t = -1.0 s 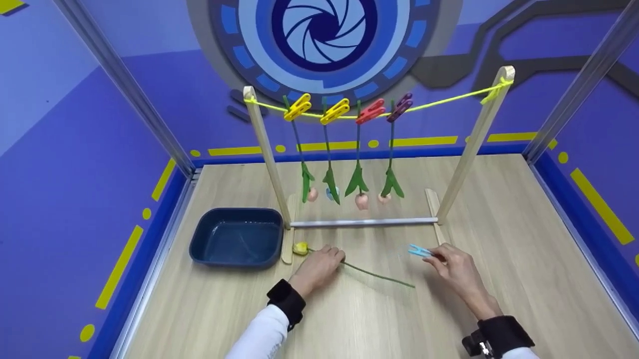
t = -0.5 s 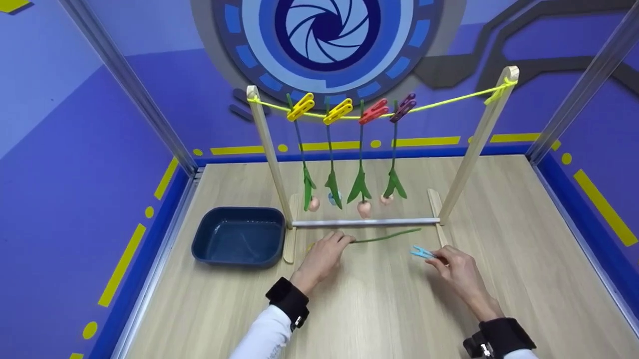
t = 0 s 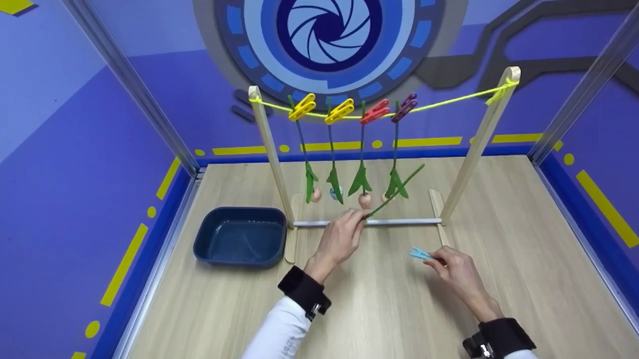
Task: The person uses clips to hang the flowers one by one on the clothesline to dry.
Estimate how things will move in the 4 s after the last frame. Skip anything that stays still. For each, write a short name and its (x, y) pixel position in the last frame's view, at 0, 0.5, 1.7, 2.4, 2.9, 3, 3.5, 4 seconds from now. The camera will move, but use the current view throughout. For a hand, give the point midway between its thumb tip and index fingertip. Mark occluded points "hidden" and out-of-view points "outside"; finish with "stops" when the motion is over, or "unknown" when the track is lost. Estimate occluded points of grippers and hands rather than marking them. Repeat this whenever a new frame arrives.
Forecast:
yellow tulip with green stem: (374, 211) (391, 189) (400, 172) (399, 172) (401, 173) (400, 173) (401, 177) (400, 178)
light blue clothespin: (422, 254) (424, 255) (445, 207) (459, 114) (447, 101) (442, 102) (437, 108) (436, 114)
left hand: (371, 221) (387, 201) (399, 185) (398, 183) (399, 185) stops
right hand: (430, 263) (433, 264) (457, 218) (473, 122) (461, 108) (456, 106) (452, 110) (450, 116)

